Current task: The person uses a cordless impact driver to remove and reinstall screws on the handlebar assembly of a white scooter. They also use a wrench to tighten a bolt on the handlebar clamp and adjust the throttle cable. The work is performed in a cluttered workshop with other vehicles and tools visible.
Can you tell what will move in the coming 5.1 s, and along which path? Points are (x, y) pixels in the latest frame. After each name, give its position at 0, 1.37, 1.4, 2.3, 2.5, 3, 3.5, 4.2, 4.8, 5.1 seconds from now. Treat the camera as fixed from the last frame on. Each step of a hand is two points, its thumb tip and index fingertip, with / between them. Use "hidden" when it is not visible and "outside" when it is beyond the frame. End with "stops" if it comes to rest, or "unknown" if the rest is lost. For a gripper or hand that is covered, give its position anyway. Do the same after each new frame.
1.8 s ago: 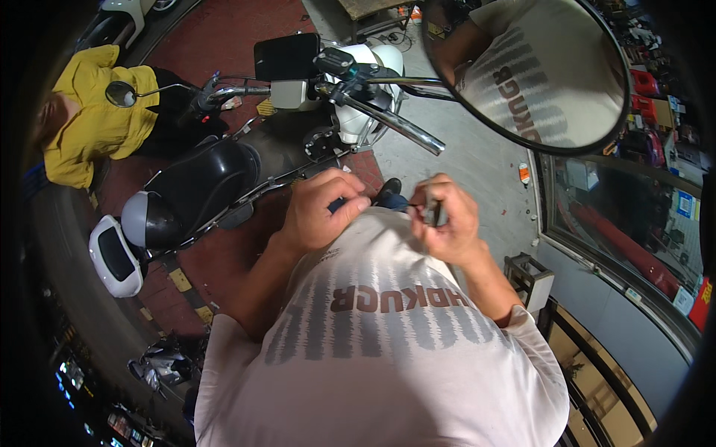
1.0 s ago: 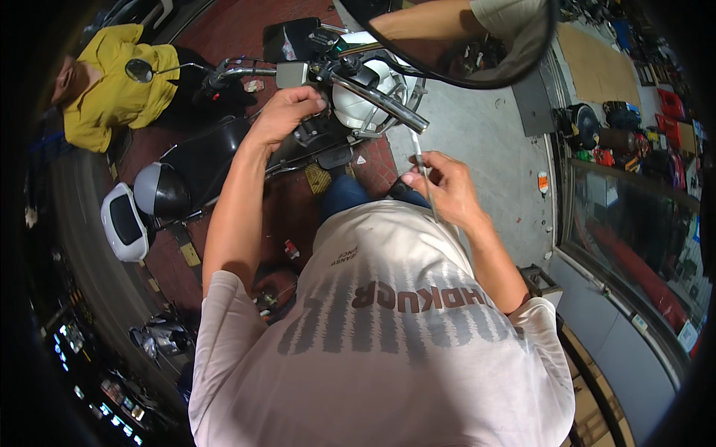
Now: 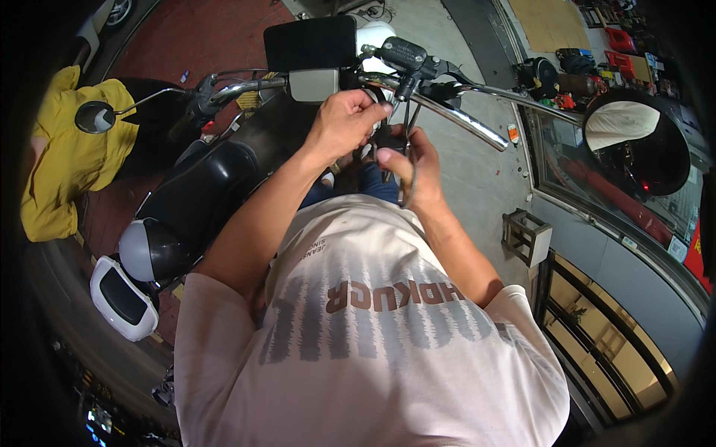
metal scissors: (407, 163) (428, 170) (429, 169) (462, 165) (492, 166) (525, 146) (516, 102) (477, 14) (419, 0) outside
black handlebar switch housing with red button: (390, 141) (410, 143) (415, 141) (368, 131) (369, 131) (386, 129) (392, 127) (401, 133) (417, 168) (434, 175)
left hand: (388, 110)/(378, 120) (385, 113)/(386, 116) (384, 112)/(385, 113) (347, 107)/(355, 102) (337, 122)/(343, 110) (350, 125)/(372, 110) (362, 130)/(375, 127) (415, 125)/(369, 136) (424, 126)/(385, 158) (441, 130)/(397, 163)
right hand: (381, 152)/(390, 133) (433, 136)/(399, 130) (435, 137)/(401, 129) (432, 159)/(417, 144) (467, 165)/(454, 155) (512, 135)/(504, 133) (499, 94)/(493, 93) (457, 15)/(455, 17) (414, 5)/(415, 4) outside

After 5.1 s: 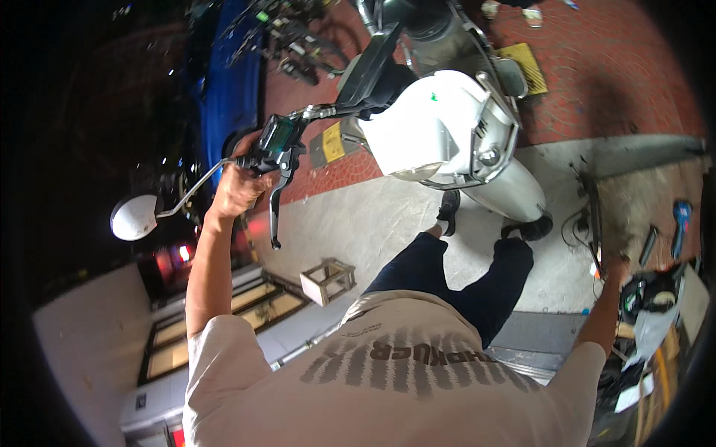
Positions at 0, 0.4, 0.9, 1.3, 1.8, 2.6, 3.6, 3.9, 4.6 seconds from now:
metal scissors: (578, 269) (607, 259) (636, 246) stops
black handlebar switch housing with red button: (257, 160) (261, 169) (289, 157) (289, 166) (287, 161) (287, 155) hidden hidden (270, 158)
left hand: (279, 174)/(267, 137) (287, 179)/(273, 144) (296, 178)/(282, 138) (301, 187)/(286, 142) (300, 180)/(280, 137) (295, 177)/(285, 145) (239, 182)/(229, 150) (226, 199)/(217, 166) (289, 178)/(280, 149)
right hand: (616, 253)/(619, 254) (610, 218)/(616, 220) (213, 219)/(205, 180) (194, 233)/(209, 211) (193, 231)/(214, 201) (193, 215)/(208, 190) (626, 227)/(631, 231) (628, 224)/(632, 228) (456, 145)/(454, 139)

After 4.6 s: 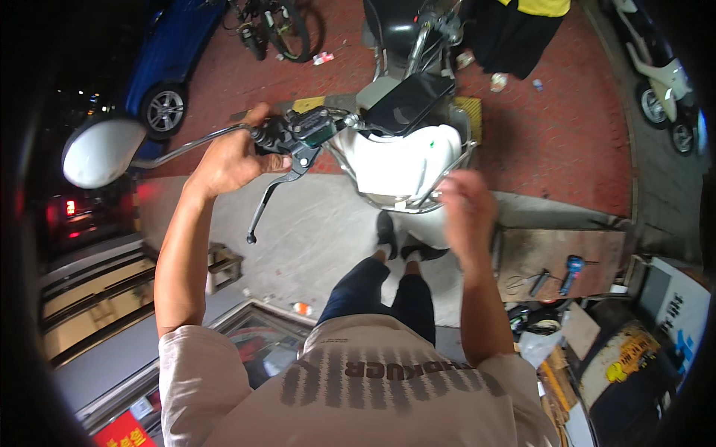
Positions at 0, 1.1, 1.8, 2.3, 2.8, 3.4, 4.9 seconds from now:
blue cordless impact driver: (572, 270) (572, 270) (572, 270) (572, 270) (575, 261) (559, 278) (344, 260)
left hand: (288, 165)/(280, 127) (305, 151)/(300, 118) (297, 146)/(295, 105) (235, 141)/(237, 107) (148, 134)/(158, 117) (278, 156)/(272, 117) (295, 140)/(280, 122)
right hand: (448, 189)/(448, 184) (316, 131)/(324, 129) (308, 137)/(309, 101) (514, 271)/(516, 278) (562, 264)/(576, 269) (532, 289)/(548, 271) (326, 250)/(331, 232)

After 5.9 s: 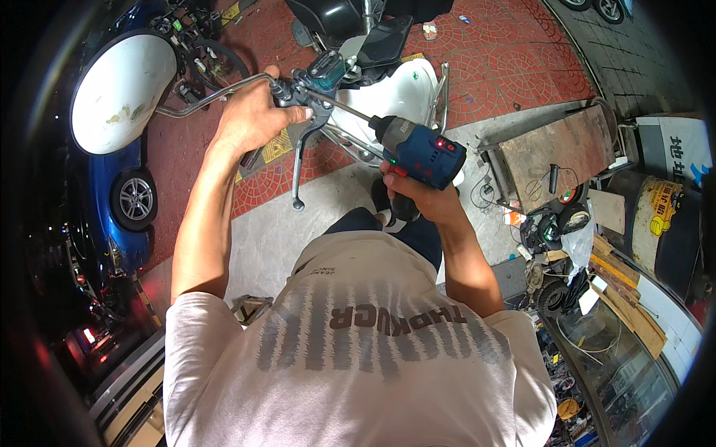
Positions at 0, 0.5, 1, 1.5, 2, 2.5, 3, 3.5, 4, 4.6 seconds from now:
left hand: (308, 113)/(289, 97) (306, 115)/(287, 93) (300, 118)/(285, 89) (299, 117)/(284, 91) (302, 114)/(285, 94) (315, 171)/(317, 167) (413, 203)/(419, 170) (419, 223)/(434, 170) (419, 238)/(431, 170) (318, 157)/(304, 136)
right hand: (388, 181)/(389, 164) (386, 179)/(386, 153) (384, 178)/(386, 163) (383, 177)/(386, 163) (384, 177)/(390, 160) (387, 175)/(396, 158) (409, 172)/(406, 144) (405, 169)/(412, 152) stops

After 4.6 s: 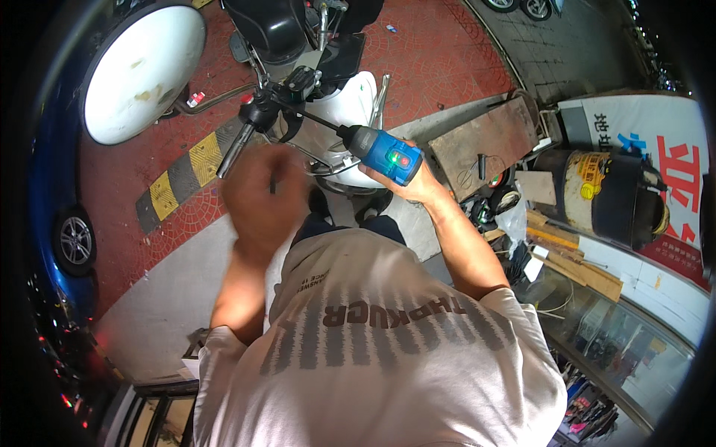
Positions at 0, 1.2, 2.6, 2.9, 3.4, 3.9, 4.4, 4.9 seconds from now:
black handlebar switch housing with red button: (256, 113) (265, 106) stops
left hand: (303, 162)/(289, 143) (280, 117)/(264, 97) (282, 112)/(258, 89) (281, 110)/(256, 88) (283, 112)/(260, 89) (281, 112)/(268, 93) stops
right hand: (365, 173)/(368, 154) (373, 175)/(373, 147) (365, 168)/(371, 155) (365, 169)/(370, 152) (368, 166)/(372, 141) (369, 164)/(371, 143) (369, 162)/(372, 144) (377, 158)/(376, 144)

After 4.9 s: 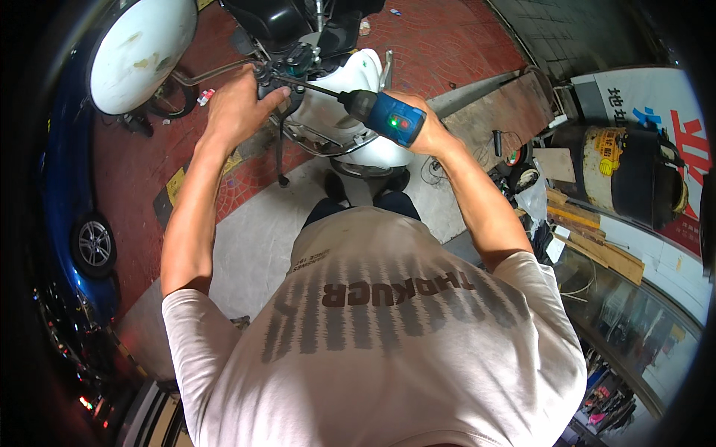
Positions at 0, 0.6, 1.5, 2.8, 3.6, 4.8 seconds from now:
blue cordless impact driver: (387, 116) (388, 118) (391, 117) (549, 120) (611, 158) (602, 151)
left hand: (286, 90)/(266, 75) (372, 157)/(375, 161) (408, 129)/(427, 165) (543, 130)/(545, 100) (605, 179)/(623, 144) (592, 166)/(612, 132)
right hand: (382, 127)/(380, 113) (383, 129)/(380, 113) (387, 135)/(379, 113) (521, 117)/(556, 103) (578, 125)/(629, 141) (574, 120)/(625, 136)

